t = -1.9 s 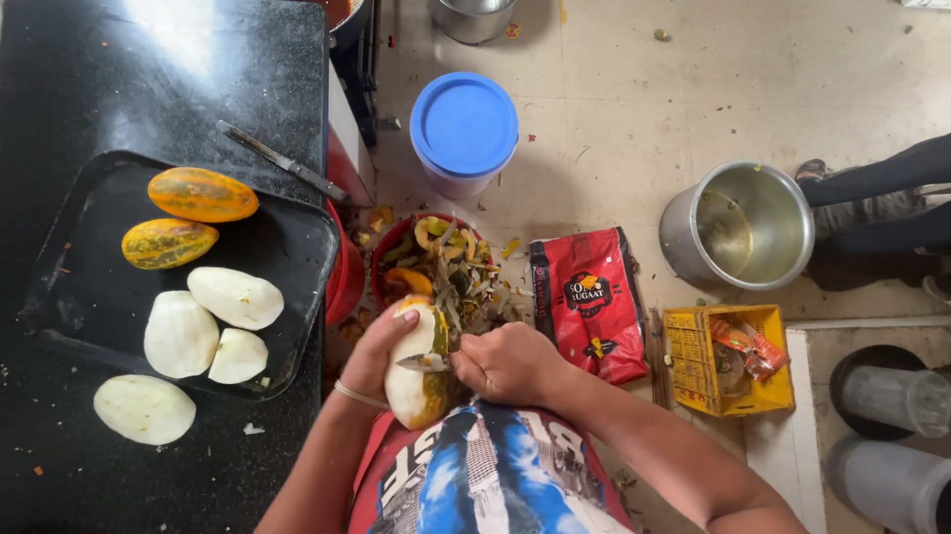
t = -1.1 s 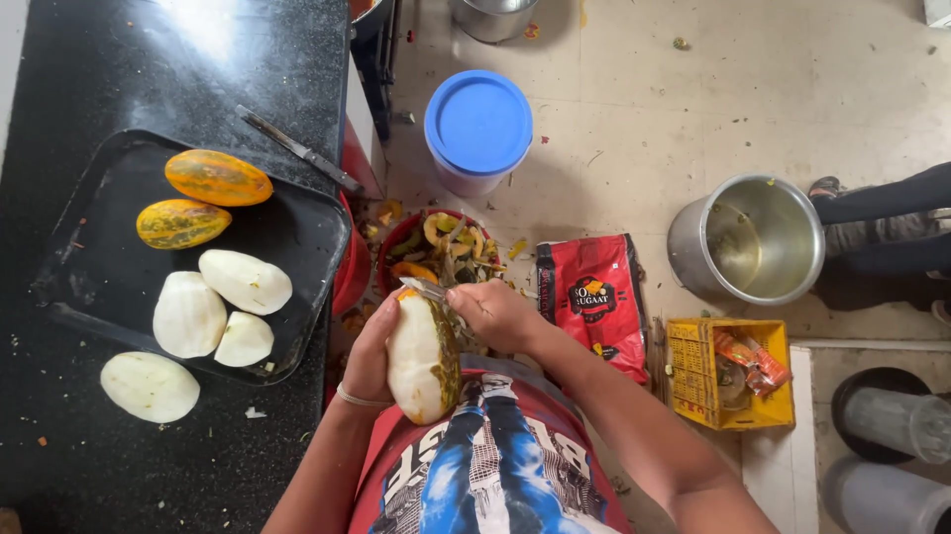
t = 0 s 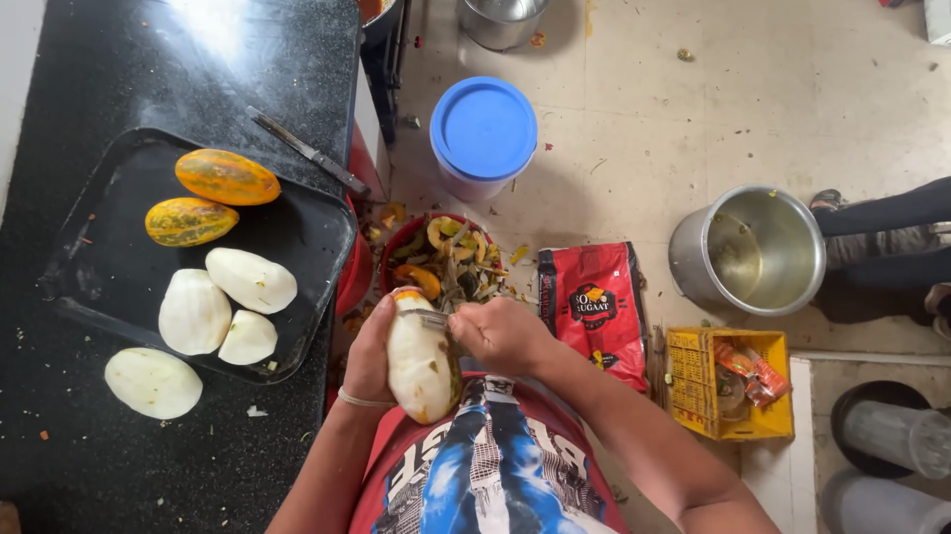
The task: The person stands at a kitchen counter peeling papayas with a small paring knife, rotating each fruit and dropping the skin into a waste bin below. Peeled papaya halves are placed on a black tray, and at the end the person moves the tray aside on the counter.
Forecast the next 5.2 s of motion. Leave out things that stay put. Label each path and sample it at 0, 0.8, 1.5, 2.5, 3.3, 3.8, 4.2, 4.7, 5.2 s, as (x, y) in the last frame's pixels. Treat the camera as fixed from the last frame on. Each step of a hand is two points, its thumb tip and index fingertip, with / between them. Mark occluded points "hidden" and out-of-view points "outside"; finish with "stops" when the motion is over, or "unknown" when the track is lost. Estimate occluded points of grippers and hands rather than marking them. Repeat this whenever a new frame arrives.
green-striped papaya with white flesh: (422, 357) (418, 353) (432, 357) (429, 359) (446, 360) (440, 380) (428, 371) (424, 362) (432, 364)
green-handled peeler knife: (431, 316) (456, 328) (482, 360) (481, 373) (461, 299) (451, 316) (434, 357) (456, 400) (440, 343)
left hand: (386, 298)/(419, 294) (386, 295)/(418, 282) (413, 300)/(432, 291) (403, 304)/(427, 295) (423, 304)/(458, 295) (427, 324)/(456, 310) (401, 319)/(425, 310) (396, 311)/(431, 315) (412, 305)/(434, 297)
right hand: (451, 323)/(469, 335) (483, 327)/(501, 335) (504, 361)/(533, 369) (490, 368)/(513, 402) (481, 307)/(483, 326) (472, 322)/(487, 339) (457, 353)/(481, 361) (473, 391)/(489, 389) (461, 341)/(487, 352)

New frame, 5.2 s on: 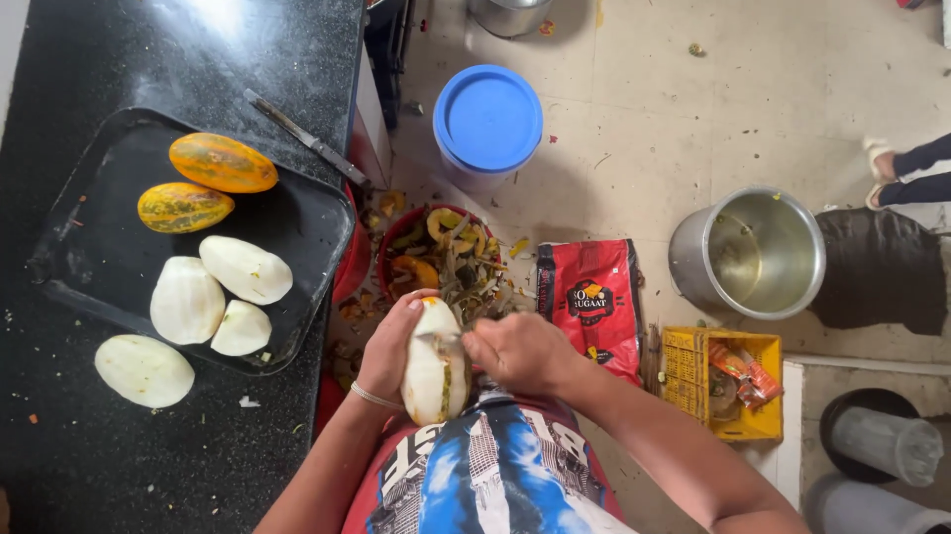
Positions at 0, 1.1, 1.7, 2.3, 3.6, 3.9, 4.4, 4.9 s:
green-striped papaya with white flesh: (435, 362) (424, 350) (432, 356) (429, 369) (423, 377) (424, 358) (425, 362) (412, 373)
green-handled peeler knife: (444, 341) (459, 380) (437, 282) (441, 364) (437, 360) (452, 390) (425, 295) (427, 393)
left hand: (417, 302)/(439, 294) (401, 301)/(421, 297) (414, 295)/(438, 293) (405, 315)/(422, 308) (397, 323)/(420, 317) (387, 308)/(414, 303) (402, 302)/(430, 298) (380, 320)/(401, 309)
right hand: (466, 341)/(492, 352) (478, 379)/(471, 377) (458, 291)/(461, 308) (464, 364)/(489, 367) (456, 358)/(479, 365) (470, 390)/(495, 386) (447, 301)/(462, 320) (446, 387)/(477, 387)

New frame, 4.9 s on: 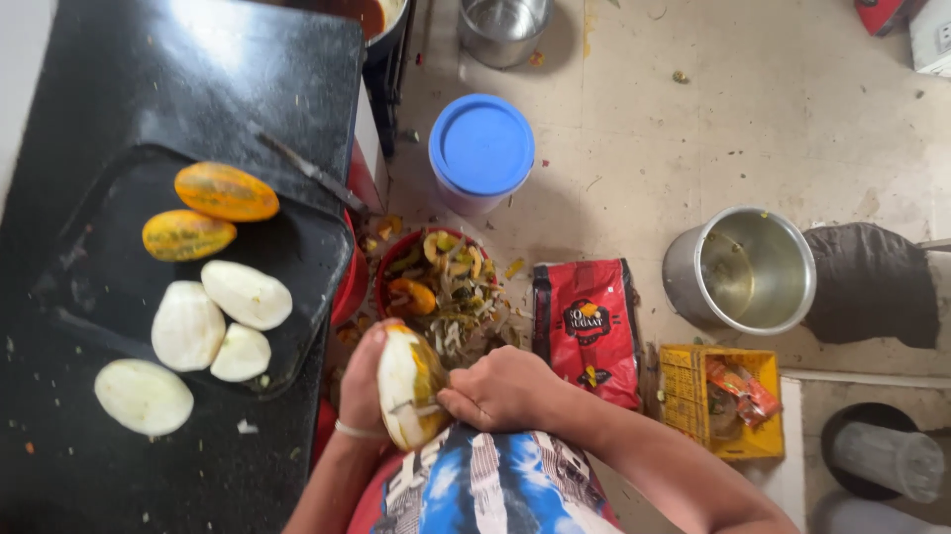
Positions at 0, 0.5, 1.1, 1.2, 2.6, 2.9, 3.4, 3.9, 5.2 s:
green-striped papaya with white flesh: (410, 387) (414, 370) (421, 379) (420, 379) (432, 353) (422, 328) (436, 326) (423, 303) (432, 312)
green-handled peeler knife: (425, 406) (423, 311) (422, 311) (426, 319) (447, 331) (432, 397) (459, 279) (462, 305) (465, 311)
left hand: (379, 334)/(400, 323) (387, 322)/(410, 296) (409, 363)/(426, 317) (403, 360)/(424, 315) (413, 326)/(445, 316) (393, 297)/(424, 290) (407, 300)/(449, 292) (391, 273)/(428, 268) (407, 289)/(455, 275)
right hand: (444, 400)/(475, 400) (444, 316)/(453, 334) (446, 315)/(460, 333) (447, 325)/(466, 339) (469, 334)/(487, 349) (451, 408)/(472, 410) (480, 293)/(484, 311) (484, 315)/(486, 329) (443, 395)/(466, 326)

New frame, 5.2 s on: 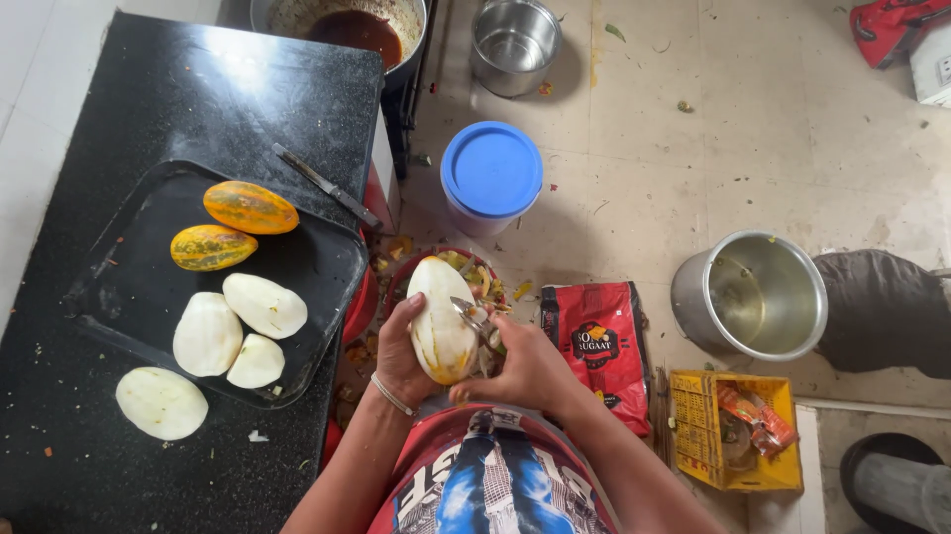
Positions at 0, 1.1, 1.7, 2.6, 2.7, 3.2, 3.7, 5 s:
green-handled peeler knife: (474, 317) (481, 323) (484, 326) (489, 300) (488, 298) (506, 307) (492, 327) (489, 347)
left hand: (419, 295)/(464, 284) (428, 284)/(451, 280) (414, 280)/(442, 278) (431, 279)/(457, 275) (429, 272)/(455, 273) (414, 283)/(439, 283) (428, 285)/(441, 286) (422, 279)/(447, 280)
right hand: (453, 399)/(475, 333) (450, 372)/(493, 325) (461, 361)/(483, 331) (472, 372)/(506, 318) (477, 379)/(506, 327) (471, 360)/(487, 311) (470, 359)/(507, 337) (475, 359)/(497, 351)

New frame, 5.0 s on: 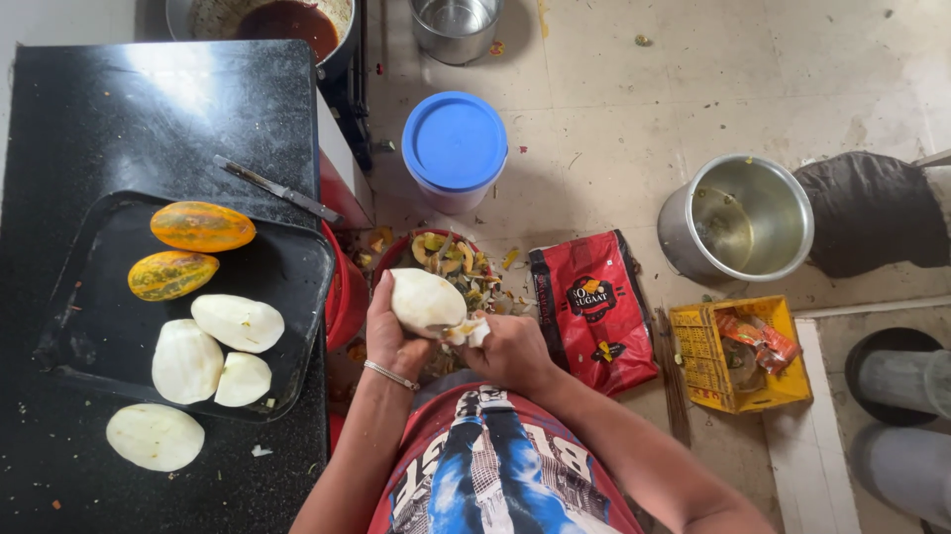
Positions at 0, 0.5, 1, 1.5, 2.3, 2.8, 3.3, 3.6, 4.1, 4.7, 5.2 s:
green-striped papaya with white flesh: (425, 303) (437, 302) (418, 303) (451, 336) (468, 359) (456, 346) (435, 328) (412, 340) (199, 336) (93, 335) (85, 328)
green-handled peeler knife: (464, 331) (471, 300) (496, 304) (480, 309) (490, 329) (477, 321) (457, 310) (471, 292) (466, 287) (468, 286) (474, 297)
large orange papaya: (202, 227) (202, 227) (202, 227) (202, 227) (202, 227) (202, 227) (202, 227) (202, 227) (202, 227) (202, 227) (231, 223)
left hand: (386, 273)/(414, 270) (400, 276)/(421, 274) (403, 283)/(395, 270) (469, 366)/(442, 304) (482, 394)/(465, 339) (475, 375)/(447, 331) (461, 360)/(459, 338) (439, 364)/(427, 316) (262, 341)/(199, 319) (162, 300)/(113, 267) (240, 248)/(245, 200)
right hand: (450, 346)/(472, 333) (439, 337)/(458, 295) (466, 319)/(476, 319) (457, 342)/(454, 316) (468, 375)/(488, 347) (457, 352)/(483, 343) (439, 324)/(459, 315) (451, 302)/(465, 293) (459, 292)/(481, 298) (462, 290)/(490, 305) (464, 307)/(491, 313)

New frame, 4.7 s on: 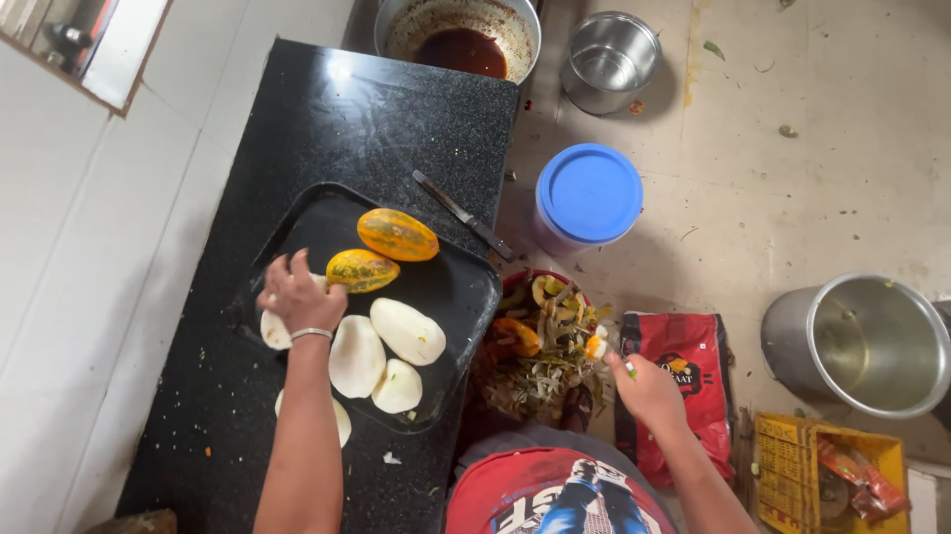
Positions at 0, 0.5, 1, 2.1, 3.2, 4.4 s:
green-handled peeler knife: (612, 352) (613, 363) (600, 333) (600, 448) (607, 455) (627, 358)
large orange papaya: (397, 234) (410, 238) (483, 307) (590, 414) (590, 415) (616, 434)
left hand: (331, 291)/(302, 253) (406, 260)/(422, 217) (464, 300)/(462, 266) (567, 373)/(592, 376) (559, 370)/(594, 377) (589, 394)/(617, 391)
right hand: (609, 356)/(628, 376) (605, 372)/(625, 383) (614, 357)/(595, 363) (626, 458)/(635, 465) (632, 463)/(641, 468) (653, 374)/(651, 389)

